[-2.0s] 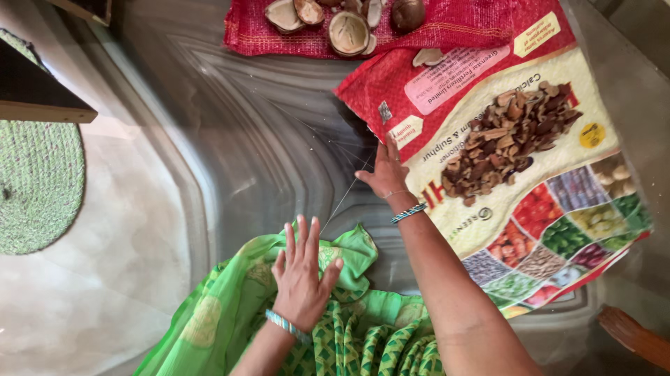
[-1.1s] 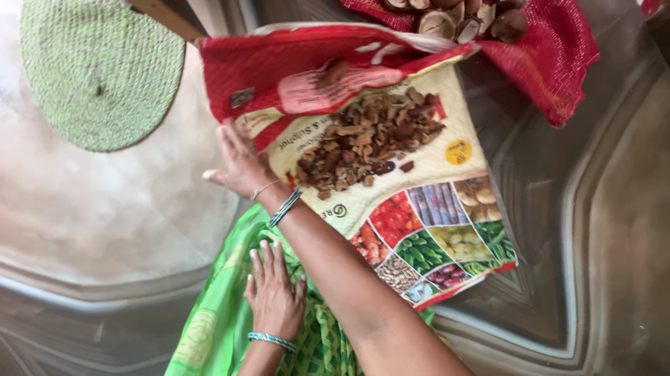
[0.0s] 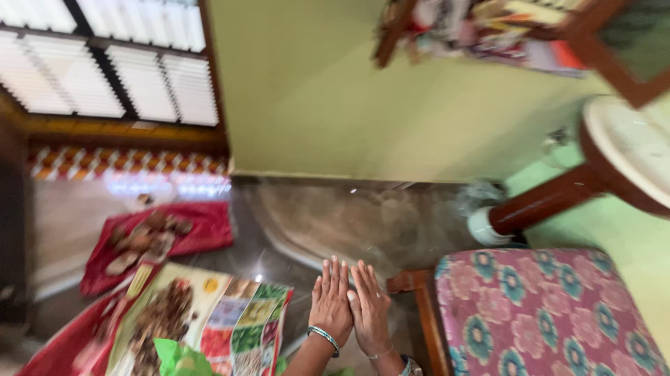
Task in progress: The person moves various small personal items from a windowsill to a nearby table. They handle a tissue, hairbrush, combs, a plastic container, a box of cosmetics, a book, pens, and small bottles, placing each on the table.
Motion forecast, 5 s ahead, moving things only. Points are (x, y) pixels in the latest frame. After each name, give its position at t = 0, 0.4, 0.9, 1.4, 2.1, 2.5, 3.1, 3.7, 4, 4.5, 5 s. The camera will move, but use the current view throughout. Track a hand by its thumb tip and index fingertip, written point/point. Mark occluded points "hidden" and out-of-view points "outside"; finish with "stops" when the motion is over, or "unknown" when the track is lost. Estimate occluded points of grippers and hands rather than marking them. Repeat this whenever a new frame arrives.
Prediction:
white printed plastic bag: (445, 21) (445, 21) (445, 21) (445, 21) (445, 21) (445, 21) outside (469, 53) (480, 70) (449, 118) (423, 203)
left hand: (349, 295)/(341, 263) (453, 289)/(457, 256) (485, 274)/(489, 244) (483, 188)/(484, 166) (483, 78)/(485, 65) (472, 21)/(471, 1) (463, 19)/outside (503, 15)/(493, 24) (487, 51)/(484, 50) (464, 99)/(470, 95) (429, 152)/(431, 149)
right hand: (350, 291)/(356, 266) (459, 289)/(469, 267) (494, 273)/(504, 254) (493, 179)/(500, 166) (499, 55)/(497, 52) outside outside (498, 22)/(497, 17) (516, 25)/(546, 7) (471, 89)/(481, 77) (449, 183)/(454, 183)

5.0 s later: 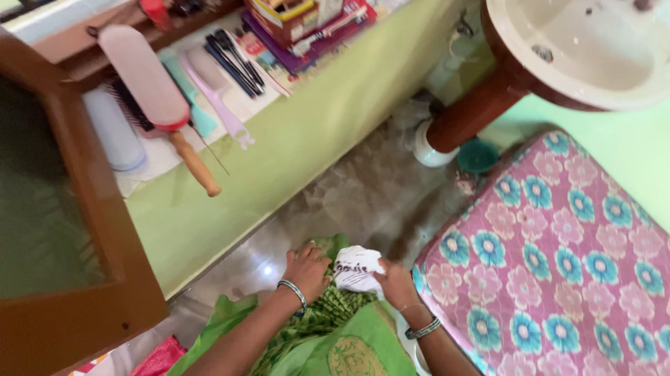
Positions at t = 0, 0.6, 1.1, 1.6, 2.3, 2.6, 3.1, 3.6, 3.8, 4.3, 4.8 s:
white printed plastic bag: (358, 270) (487, 281) (559, 246) stops
small flat pink pad: (241, 32) (241, 32) (241, 32) (241, 32) (324, 204) (352, 242) (434, 255) (482, 274) stops
left hand: (328, 281)/(327, 263) (385, 269)/(381, 248) (379, 250)/(369, 234) (352, 228)/(337, 219) (348, 230)/(333, 222) (359, 249)/(347, 241) (435, 223)/(431, 215) (550, 207)/(550, 197) (554, 192)/(548, 182) (538, 102)/(526, 91) outside
right hand: (372, 274)/(378, 263) (504, 277)/(516, 280) (461, 250)/(458, 246) (372, 237)/(368, 233) (334, 204)/(329, 194) (351, 254)/(363, 239) (425, 262)/(442, 255) (471, 274)/(487, 277) (422, 244)/(427, 236) (358, 199)/(347, 189) (355, 93)/(348, 89)

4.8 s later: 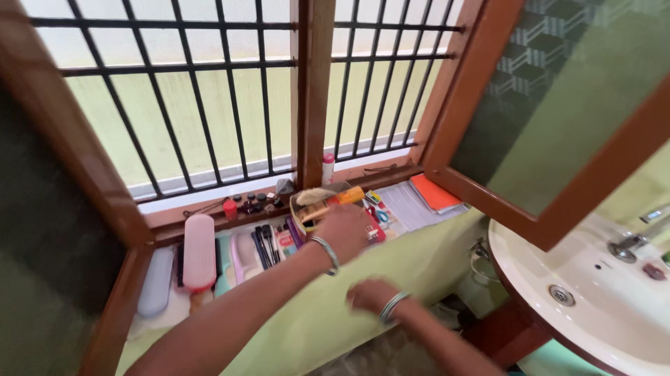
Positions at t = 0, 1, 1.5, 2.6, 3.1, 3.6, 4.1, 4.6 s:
orange cosmetic tube: (337, 202) (384, 218) outside outside stops
beige oblong scrubber: (314, 195) (314, 195) (314, 195) (314, 195) (314, 195) (307, 201) (330, 182) (380, 287)
left hand: (364, 237)/(361, 231) (291, 208)/(294, 193) (423, 350)/(437, 327) outside (319, 362)/(324, 334) (282, 242)/(281, 221) (282, 231)/(283, 209) (356, 284)/(363, 269)
right hand: (351, 307)/(347, 301) (382, 227)/(392, 213) outside outside outside (309, 219)/(308, 205) (340, 185)/(337, 176) (412, 300)/(409, 296)

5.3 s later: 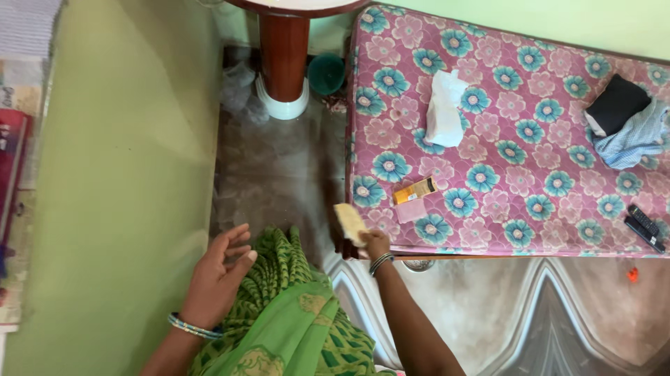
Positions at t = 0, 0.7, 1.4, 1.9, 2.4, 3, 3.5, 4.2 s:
beige oblong scrubber: (351, 223) (408, 187) stops
pink and red plastic case: hidden hidden outside outside (201, 251) (381, 230) (415, 156) (415, 156)
left hand: (252, 255)/(244, 228) (186, 308)/(165, 286) outside outside (117, 328)/(93, 273) (253, 261)/(252, 223) (193, 313)/(174, 277) outside
right hand: (360, 229)/(360, 232) (274, 232)/(270, 227) (36, 369)/(31, 362) outside (230, 251)/(216, 237) (386, 228)/(386, 233) (387, 193)/(386, 192) outside

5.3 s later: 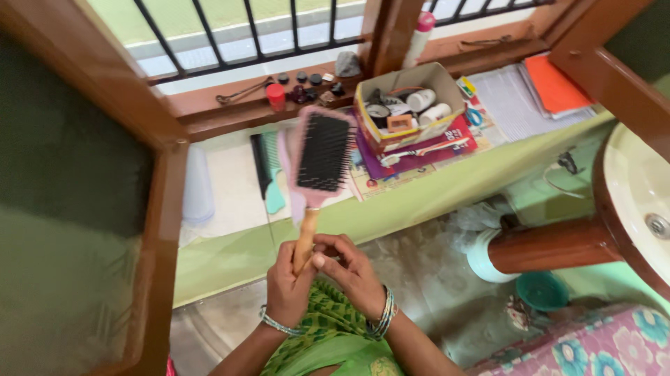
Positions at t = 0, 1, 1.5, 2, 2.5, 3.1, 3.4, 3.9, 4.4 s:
pink hairbrush with wooden handle: (321, 167) outside outside outside stops
lilac comb: (292, 178) (292, 178) (292, 178) (292, 178) (292, 178) (299, 174) (308, 192) (490, 321) outside
left hand: (317, 256)/(309, 249) outside/(537, 358) (482, 351)/(497, 330) (451, 333)/(463, 308) (434, 297)/(438, 273) (272, 227)/(271, 214) (286, 223)/(288, 214) (461, 296)/(466, 287) (508, 353)/(520, 340)
right hand: (320, 259)/(314, 241) outside outside outside (414, 301)/(410, 291) (311, 226)/(305, 228) (329, 262)/(322, 261) (448, 347)/(444, 342) outside

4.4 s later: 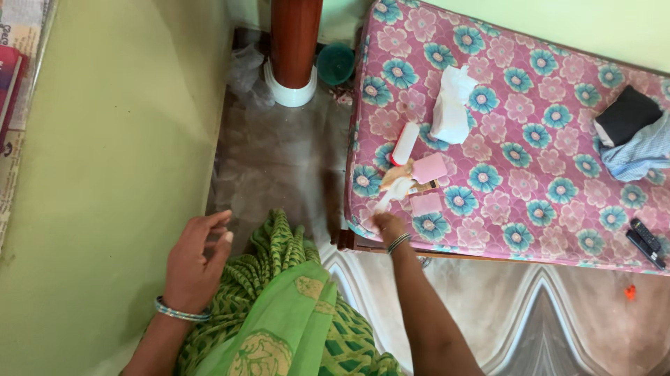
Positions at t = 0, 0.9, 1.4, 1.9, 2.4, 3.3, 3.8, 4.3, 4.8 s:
lilac comb: (394, 194) hidden hidden hidden (425, 155) hidden hidden hidden hidden
black tail comb: outside outside outside (144, 174) hidden hidden hidden hidden hidden
left hand: (228, 235)/(227, 214) outside outside (144, 278)/(137, 267) (280, 238)/(275, 221) (143, 320)/(127, 302) outside outside outside
right hand: (375, 220)/(370, 217) (121, 316)/(116, 312) outside (174, 282)/(167, 286) (359, 222)/(355, 221) (237, 274)/(233, 271) outside outside outside

